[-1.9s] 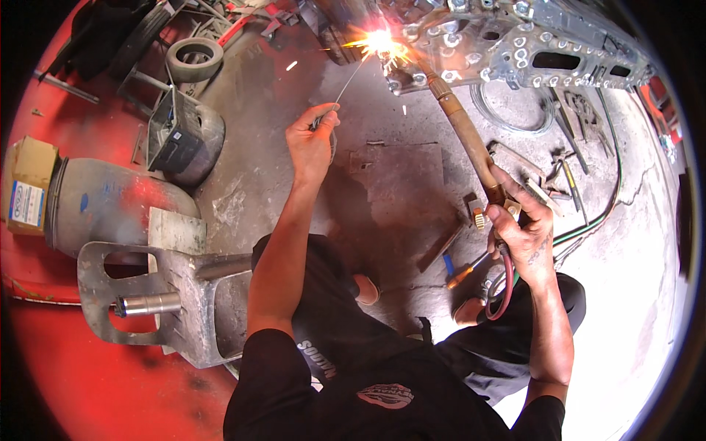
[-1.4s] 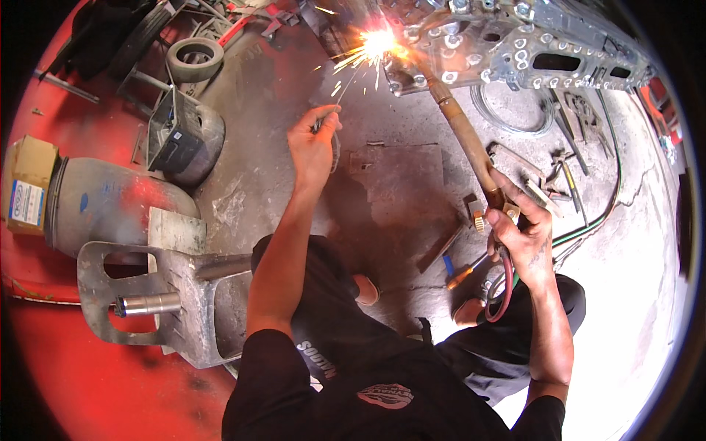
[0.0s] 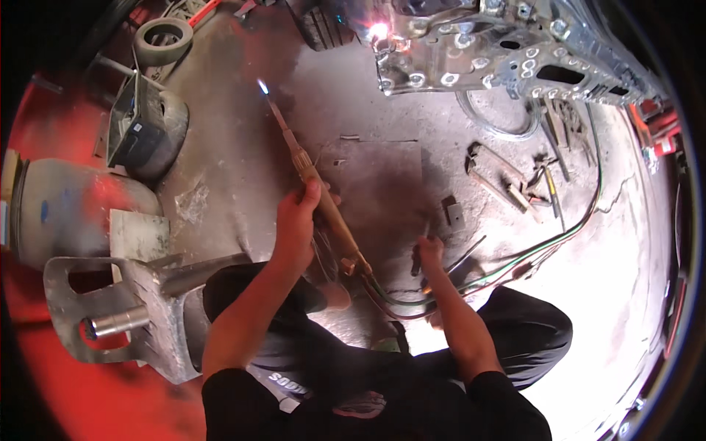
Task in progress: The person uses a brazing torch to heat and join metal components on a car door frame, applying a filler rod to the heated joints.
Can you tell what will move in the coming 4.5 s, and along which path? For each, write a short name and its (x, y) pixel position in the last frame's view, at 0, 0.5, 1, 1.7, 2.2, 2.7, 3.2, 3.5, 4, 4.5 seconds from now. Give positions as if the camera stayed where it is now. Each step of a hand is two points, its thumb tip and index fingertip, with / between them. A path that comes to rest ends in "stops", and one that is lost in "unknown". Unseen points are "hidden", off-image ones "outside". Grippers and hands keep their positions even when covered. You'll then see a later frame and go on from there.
brass gas brazing torch: (324, 204) (330, 188) (331, 195) (340, 192) (342, 193) (344, 195) (347, 195) stops
small coil of filler wire: (322, 248) (331, 240) (330, 245) (337, 253) (341, 255) (342, 256) (344, 259) stops
metal-handled hammer: (424, 245) (430, 92) (427, 68) (437, 61) (414, 75) (400, 114) (413, 89) (414, 86) (402, 80) (407, 72)
left hand: (314, 182)/(327, 189) (314, 161)/(328, 168) (325, 175)/(337, 183) (333, 176)/(344, 185) (337, 173)/(349, 185) (339, 175)/(349, 187) (344, 178)/(352, 188) (347, 180)/(355, 189) (348, 179)/(358, 188) (350, 180)/(361, 192)
right hand: (419, 234)/(419, 240) (431, 127)/(442, 113) (441, 89)/(448, 73) (448, 81)/(458, 73) (432, 96)/(439, 83) (420, 131)/(425, 116) (425, 110)/(435, 101) (426, 108)/(435, 97) (426, 99)/(434, 90) (431, 92)/(435, 80)

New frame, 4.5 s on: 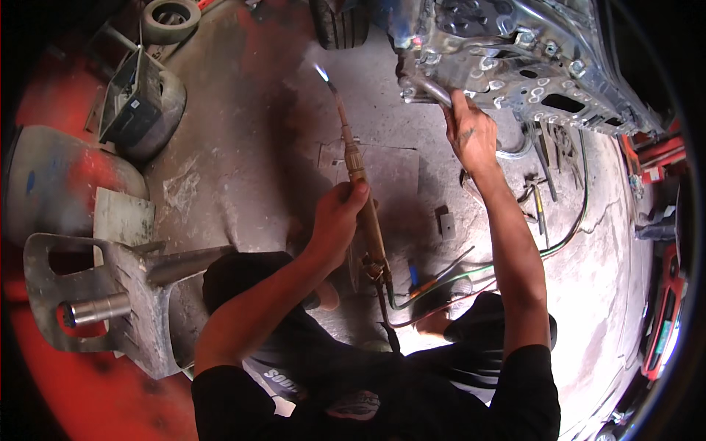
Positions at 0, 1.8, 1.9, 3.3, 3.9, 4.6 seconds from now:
brass gas brazing torch: (362, 198) (424, 229) (425, 228) (518, 211) (528, 190) (514, 194)
small coil of filler wire: (354, 262) (380, 277) (375, 278) (321, 257) (271, 148) (285, 135)
metal-handled hammer: (428, 87) hidden hidden (411, 242) stops
left hand: (364, 183)/(370, 195) (400, 218)/(405, 217) (394, 216)/(399, 215) (323, 184)/(332, 180) (352, 143)/(354, 132) (357, 127)/(359, 120)
right hand: (446, 108)/(452, 98) (433, 303)/(437, 257) (439, 306)/(440, 262) (526, 286)/(523, 226) (535, 274)/(544, 214) (526, 273)/(530, 223)

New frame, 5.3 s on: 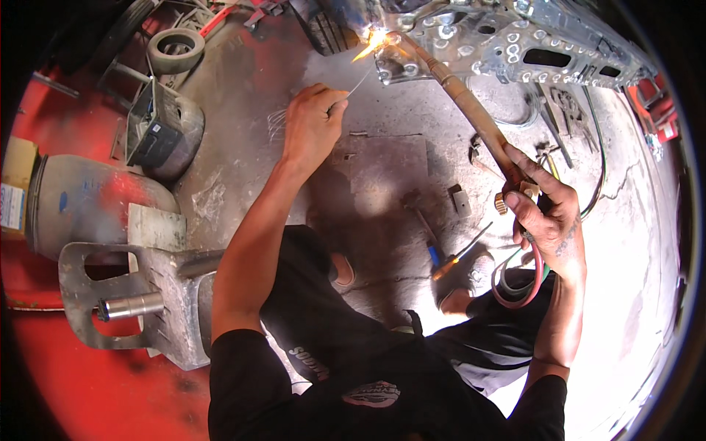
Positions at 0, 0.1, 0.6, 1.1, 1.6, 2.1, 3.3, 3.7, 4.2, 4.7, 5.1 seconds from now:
brass gas brazing torch: (480, 121) (478, 122) (483, 121) (481, 121) (484, 121) (482, 120) (482, 119) (483, 119) (482, 121) (481, 120) (437, 144)
small coil of filler wire: (280, 121) (280, 123) (284, 121) (283, 122) (285, 121) (283, 122) (283, 121) (285, 120) (285, 120) (285, 119) (360, 211)
left hand: (343, 102)/(343, 94) (344, 102)/(344, 93) (346, 101)/(347, 93) (346, 101)/(347, 93) (346, 101)/(347, 92) (345, 101)/(347, 91) (345, 100)/(346, 90) (347, 99)/(348, 90) (348, 100)/(348, 93) (349, 99)/(349, 90) (365, 125)/(374, 125)
right hand: (507, 196)/(508, 153) (506, 196)/(508, 153) (510, 195)/(509, 153) (509, 193)/(508, 152) (513, 194)/(511, 153) (513, 193)/(511, 152) (515, 191)/(512, 151) (514, 192)/(512, 152) (515, 192)/(512, 152) (515, 190)/(513, 151) (465, 218)/(464, 170)

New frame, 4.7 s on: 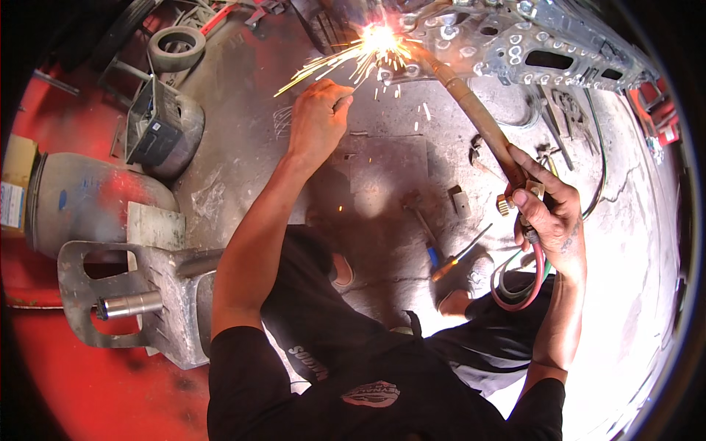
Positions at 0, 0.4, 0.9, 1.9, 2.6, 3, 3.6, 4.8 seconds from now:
brass gas brazing torch: (482, 122) (438, 146) (340, 182) (320, 168) (300, 166) (292, 168) (330, 188) (348, 179)
small coil of filler wire: (285, 119) (359, 212) (321, 228) (311, 209) (299, 216) (292, 223) (324, 230) (339, 229)
wooden-handled body hammer: hidden hidden (523, 187) (514, 187) (352, 52) (398, 47) (366, 47) hidden
left hand: (349, 100)/(349, 91) (365, 126)/(375, 126) (320, 139)/(331, 150) (308, 138)/(316, 149) (280, 136)/(293, 146) (276, 138)/(288, 147) (317, 156)/(327, 168) (342, 150)/(348, 164)
right hand: (515, 193)/(513, 154) (465, 221)/(464, 173) (481, 190)/(481, 182) (513, 204)/(514, 198) (422, 78)/(426, 59) (445, 79)/(452, 61) (432, 78)/(431, 57) (459, 221)/(466, 212)

